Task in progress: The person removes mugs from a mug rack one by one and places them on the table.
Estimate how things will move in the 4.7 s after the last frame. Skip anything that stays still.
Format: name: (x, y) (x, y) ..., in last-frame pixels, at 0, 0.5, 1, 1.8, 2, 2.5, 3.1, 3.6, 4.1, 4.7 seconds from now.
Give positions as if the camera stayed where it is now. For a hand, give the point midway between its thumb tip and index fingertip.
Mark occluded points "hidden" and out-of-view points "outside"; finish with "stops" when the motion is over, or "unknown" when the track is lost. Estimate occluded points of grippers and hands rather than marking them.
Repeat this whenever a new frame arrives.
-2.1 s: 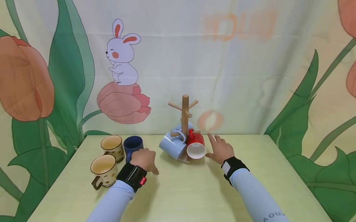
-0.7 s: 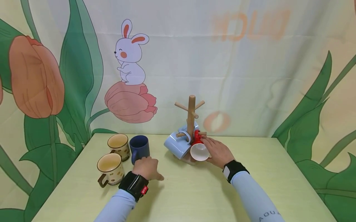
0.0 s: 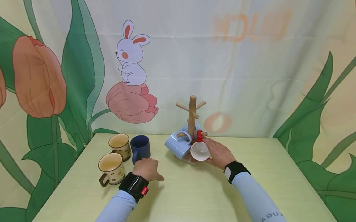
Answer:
red mug with white interior: (200, 149) (204, 146) (214, 152) (207, 166) (205, 169) (197, 184) (196, 195) (197, 194) (193, 187) (185, 175)
left hand: (158, 166) (159, 167) (161, 167) (165, 165) (168, 164) (178, 167) (181, 180) (181, 182) (177, 178) (172, 171)
right hand: (196, 146) (199, 145) (207, 147) (203, 155) (201, 157) (194, 169) (192, 176) (192, 175) (193, 168) (199, 165)

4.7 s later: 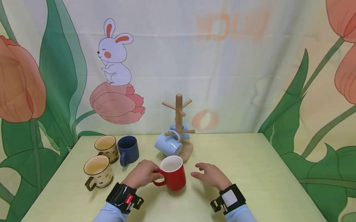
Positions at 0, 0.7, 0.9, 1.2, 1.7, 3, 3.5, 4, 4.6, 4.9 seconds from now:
red mug with white interior: (173, 173) (152, 165) (145, 164) (136, 165) (129, 168) (120, 167) stops
left hand: (160, 170) (145, 166) (139, 166) (131, 168) (125, 171) (122, 170) (133, 156) (149, 149) (162, 139) (164, 135)
right hand: (188, 163) (194, 164) (194, 164) (194, 164) (193, 164) (192, 164) (193, 164) (194, 161) (192, 145) (189, 135)

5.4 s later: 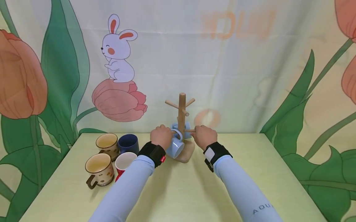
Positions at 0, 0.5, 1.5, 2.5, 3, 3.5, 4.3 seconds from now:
light blue mug with white interior: (175, 146) (175, 146) (182, 147) (179, 148) (176, 149) (175, 148) (179, 149)
left hand: (167, 132) (166, 132) (174, 136) (168, 133) (160, 131) stops
right hand: (189, 132) (188, 131) (190, 127) (186, 128) (175, 138) (176, 139) (180, 138)

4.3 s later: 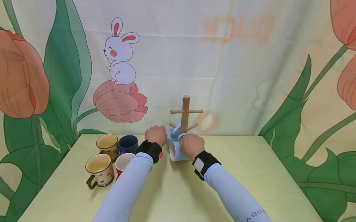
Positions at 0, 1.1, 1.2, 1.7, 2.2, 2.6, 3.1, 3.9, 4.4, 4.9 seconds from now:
light blue mug with white interior: (179, 150) (185, 151) (185, 151) (188, 150) (188, 150) (189, 150) (189, 150) (187, 149) stops
left hand: (161, 131) (167, 129) (167, 129) (166, 130) (166, 130) (163, 133) (164, 144) (167, 167) stops
right hand: (180, 139) (186, 139) (186, 138) (187, 135) (188, 135) (189, 134) (197, 138) (187, 145) (184, 146) (184, 146)

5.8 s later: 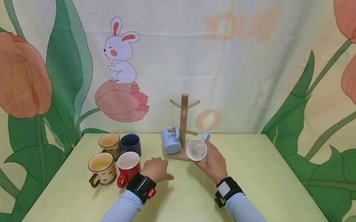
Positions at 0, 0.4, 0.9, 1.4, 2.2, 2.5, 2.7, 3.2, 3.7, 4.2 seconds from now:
light blue mug with white interior: (197, 149) (202, 152) (198, 162) (193, 172) (190, 187) (191, 191) (192, 191) (193, 185) (181, 174) (162, 170)
left hand: (167, 167) (167, 165) (168, 161) (173, 158) (178, 175) (175, 177) (175, 177) (174, 178) (167, 172) (149, 173)
right hand: (192, 147) (195, 149) (192, 154) (188, 161) (185, 171) (186, 174) (187, 173) (189, 165) (201, 161) (205, 169)

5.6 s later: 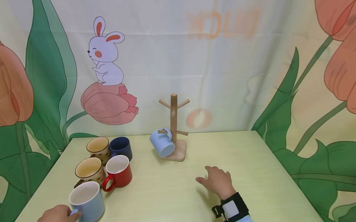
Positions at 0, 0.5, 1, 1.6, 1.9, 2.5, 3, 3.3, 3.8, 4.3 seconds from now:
right hand: (195, 166) (194, 167) (193, 167) (193, 167) (194, 165) (192, 158) (188, 148) (185, 141) (179, 132) (180, 132)

